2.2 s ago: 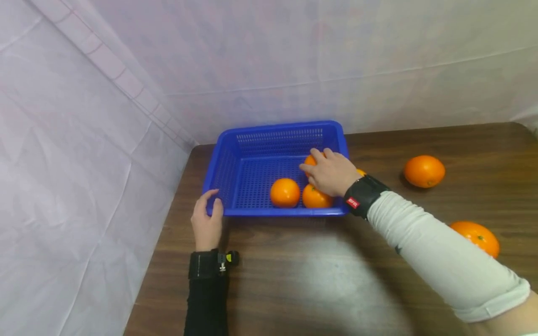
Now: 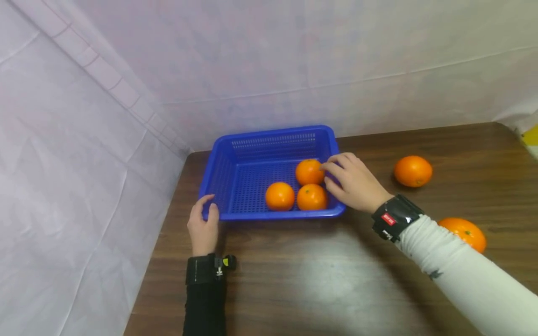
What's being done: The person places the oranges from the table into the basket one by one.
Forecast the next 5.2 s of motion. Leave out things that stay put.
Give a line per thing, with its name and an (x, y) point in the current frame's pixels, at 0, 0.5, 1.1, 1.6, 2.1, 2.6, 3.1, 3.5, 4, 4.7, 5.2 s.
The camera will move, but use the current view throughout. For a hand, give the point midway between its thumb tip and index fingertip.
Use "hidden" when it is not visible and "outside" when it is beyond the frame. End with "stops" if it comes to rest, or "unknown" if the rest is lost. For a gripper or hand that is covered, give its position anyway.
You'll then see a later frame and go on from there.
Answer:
round orange: hidden (350, 184) (350, 184) (350, 184) (348, 184) (346, 185) (346, 185) (348, 183) (352, 178) (358, 169) (351, 160)
right hand: (320, 174) (332, 178) (344, 180) (342, 181) (337, 180) (334, 182) (334, 182) (337, 180) (341, 175) (347, 167) (338, 157)

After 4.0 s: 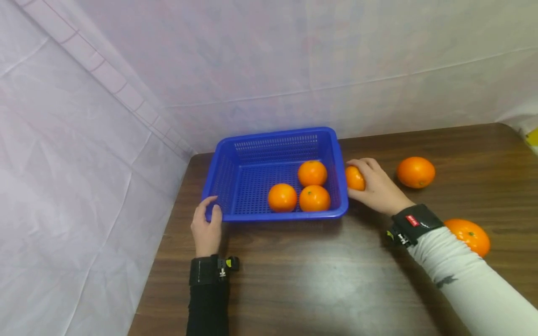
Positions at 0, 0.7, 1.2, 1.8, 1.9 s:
round orange: (355, 179) (360, 171) (353, 161) (325, 163) (321, 164)
right hand: (343, 176) (349, 168) (340, 158) (313, 162) (308, 163)

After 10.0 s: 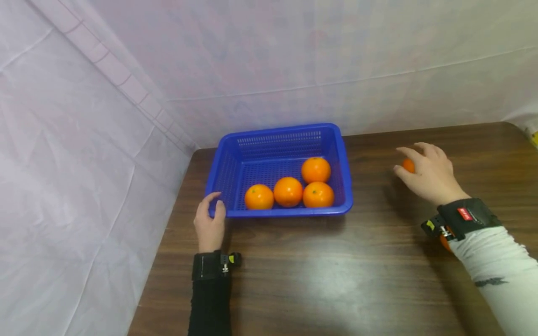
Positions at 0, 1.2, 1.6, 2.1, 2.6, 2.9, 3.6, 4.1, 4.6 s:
oval dark orange: (420, 170) (417, 167) (417, 166) (417, 167) (409, 162) (399, 158) (373, 149) (356, 144) (341, 143)
right hand: (392, 156) (396, 165) (396, 166) (397, 165) (390, 162) (380, 157) (355, 151) (339, 146) (326, 146)

